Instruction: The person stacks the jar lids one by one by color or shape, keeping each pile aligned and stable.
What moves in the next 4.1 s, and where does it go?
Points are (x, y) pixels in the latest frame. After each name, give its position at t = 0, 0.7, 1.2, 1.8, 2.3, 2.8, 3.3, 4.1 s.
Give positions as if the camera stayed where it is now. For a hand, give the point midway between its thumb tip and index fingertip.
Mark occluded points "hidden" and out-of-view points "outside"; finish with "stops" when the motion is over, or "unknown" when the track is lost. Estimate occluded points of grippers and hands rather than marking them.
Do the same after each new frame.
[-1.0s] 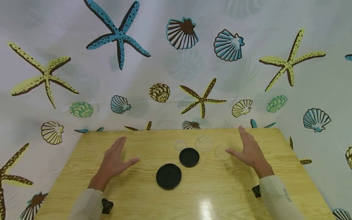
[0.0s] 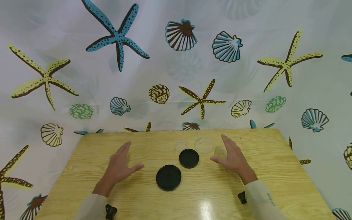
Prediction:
left hand: (132, 148) (137, 152) (140, 155) (144, 159) (148, 162) (150, 165) (152, 168) (154, 171)
right hand: (203, 142) (194, 147) (189, 153) (183, 159) (178, 162) (174, 166) (171, 169) (170, 171)

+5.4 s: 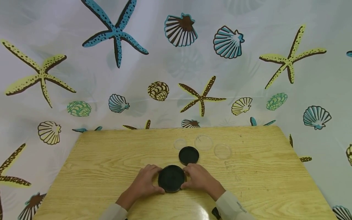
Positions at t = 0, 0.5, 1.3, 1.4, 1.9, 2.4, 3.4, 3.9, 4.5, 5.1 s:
left hand: (157, 173) (158, 176) (158, 178) (158, 178) (157, 178) (155, 178) (157, 170) (159, 165) (161, 158) (165, 153)
right hand: (172, 172) (175, 177) (176, 179) (176, 179) (178, 179) (179, 175) (185, 164) (187, 158) (187, 154) (187, 152)

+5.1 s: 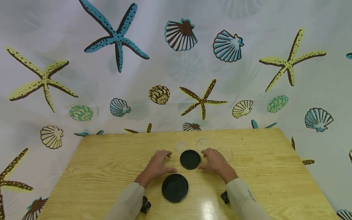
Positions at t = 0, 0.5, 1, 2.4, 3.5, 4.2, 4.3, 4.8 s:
smaller black jar lid: (190, 159) (190, 159) (190, 159) (190, 160) (188, 160) (185, 164) (184, 164) (181, 168)
left hand: (166, 156) (170, 155) (171, 155) (174, 156) (172, 157) (169, 160) (168, 161) (165, 164)
right hand: (188, 155) (187, 156) (186, 157) (187, 159) (184, 159) (181, 161) (180, 161) (178, 165)

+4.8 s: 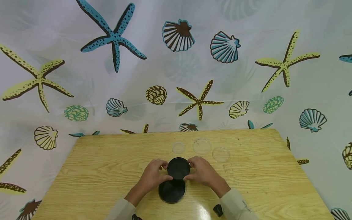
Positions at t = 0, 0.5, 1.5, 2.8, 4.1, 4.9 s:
smaller black jar lid: (178, 169) (175, 172) (172, 181) (172, 187) stops
left hand: (163, 165) (160, 168) (157, 177) (156, 181) (155, 181) (158, 172)
right hand: (175, 165) (173, 167) (171, 175) (171, 179) (171, 180) (174, 172)

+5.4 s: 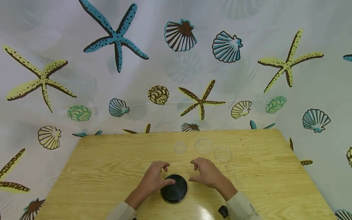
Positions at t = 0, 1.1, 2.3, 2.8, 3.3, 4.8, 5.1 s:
left hand: (164, 166) (170, 154) (177, 144) (180, 142) (185, 143) (187, 144) (187, 144)
right hand: (179, 164) (188, 150) (199, 142) (201, 141) (199, 141) (197, 145) (197, 145)

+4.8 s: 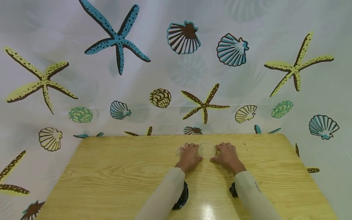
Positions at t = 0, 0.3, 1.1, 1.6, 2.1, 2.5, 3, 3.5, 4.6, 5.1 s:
large clear jar lid: (207, 150) (207, 151) (207, 151) (207, 150) (208, 150) (207, 151) (207, 151) (207, 152) (206, 159) (205, 163)
left hand: (189, 147) (189, 148) (191, 147) (190, 146) (190, 146) (190, 146) (190, 147) (189, 147) (189, 154) (187, 158)
right hand: (199, 148) (199, 149) (200, 148) (200, 147) (200, 146) (201, 147) (201, 147) (201, 148) (200, 155) (199, 159)

